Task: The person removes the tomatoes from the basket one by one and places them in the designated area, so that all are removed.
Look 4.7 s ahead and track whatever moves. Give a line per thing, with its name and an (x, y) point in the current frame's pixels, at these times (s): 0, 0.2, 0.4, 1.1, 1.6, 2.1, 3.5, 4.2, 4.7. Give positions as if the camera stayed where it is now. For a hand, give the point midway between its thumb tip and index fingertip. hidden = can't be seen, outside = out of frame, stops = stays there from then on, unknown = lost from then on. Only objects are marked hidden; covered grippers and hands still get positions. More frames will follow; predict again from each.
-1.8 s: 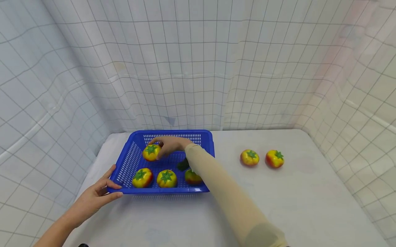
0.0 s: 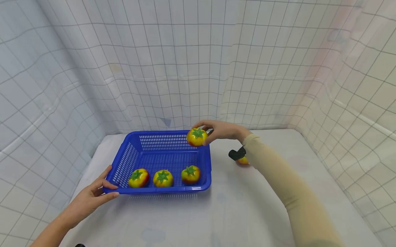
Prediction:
yellow-red tomato: (197, 137) (204, 137) (213, 136) (239, 138) (256, 139) (271, 140) (291, 149) (290, 155) (290, 155)
right hand: (192, 136) (199, 136) (208, 136) (234, 138) (251, 140) (266, 140) (286, 150) (285, 155) (284, 155)

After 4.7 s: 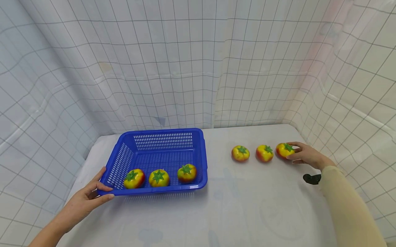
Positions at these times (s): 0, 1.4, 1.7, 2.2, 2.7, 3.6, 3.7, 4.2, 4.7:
right hand: (279, 151) (280, 152) (286, 146) (284, 136) (261, 134) (207, 137) (202, 137) (180, 145) (176, 160)

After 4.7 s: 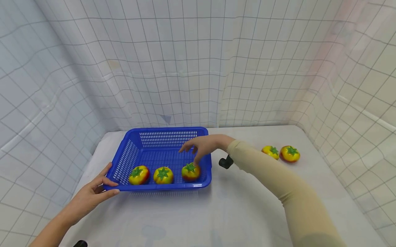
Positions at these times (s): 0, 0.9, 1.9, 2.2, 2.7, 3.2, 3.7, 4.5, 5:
yellow-red tomato: (191, 172) (191, 172) (190, 172) (189, 172) (187, 170) (185, 163) (189, 154) (216, 147) (228, 153)
right hand: (180, 158) (183, 169) (184, 172) (183, 173) (181, 170) (178, 163) (183, 154) (209, 146) (222, 152)

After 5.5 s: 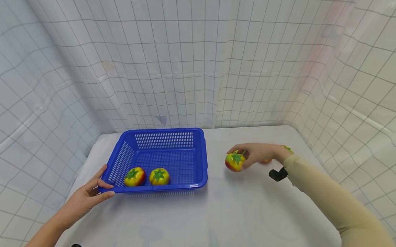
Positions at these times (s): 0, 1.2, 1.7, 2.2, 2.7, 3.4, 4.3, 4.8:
yellow-red tomato: (235, 162) (243, 175) stops
right hand: (229, 161) (237, 174) (237, 174) (237, 174) (237, 173) (242, 170) (236, 154) (218, 151)

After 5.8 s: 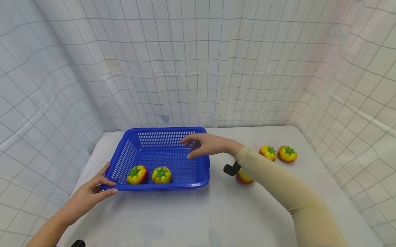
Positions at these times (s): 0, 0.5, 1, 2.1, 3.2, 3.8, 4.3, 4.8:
yellow-red tomato: (161, 176) (161, 176) (161, 176) (161, 176) (161, 175) (160, 176) (161, 174) (164, 162)
right hand: (177, 151) (164, 153) (158, 161) (157, 173) (155, 176) (154, 176) (154, 174) (158, 163)

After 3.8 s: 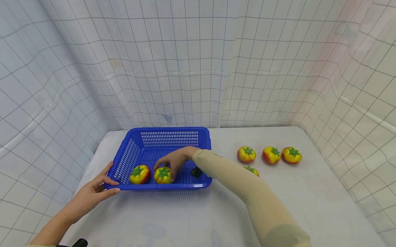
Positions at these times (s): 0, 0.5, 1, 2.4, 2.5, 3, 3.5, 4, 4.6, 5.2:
yellow-red tomato: (163, 176) (163, 174) (166, 162) (199, 144) (203, 144) (224, 145) (241, 151) (262, 160) (276, 172) (277, 176)
right hand: (157, 176) (157, 174) (160, 163) (192, 142) (196, 142) (218, 144) (235, 150) (256, 157) (271, 170) (273, 173)

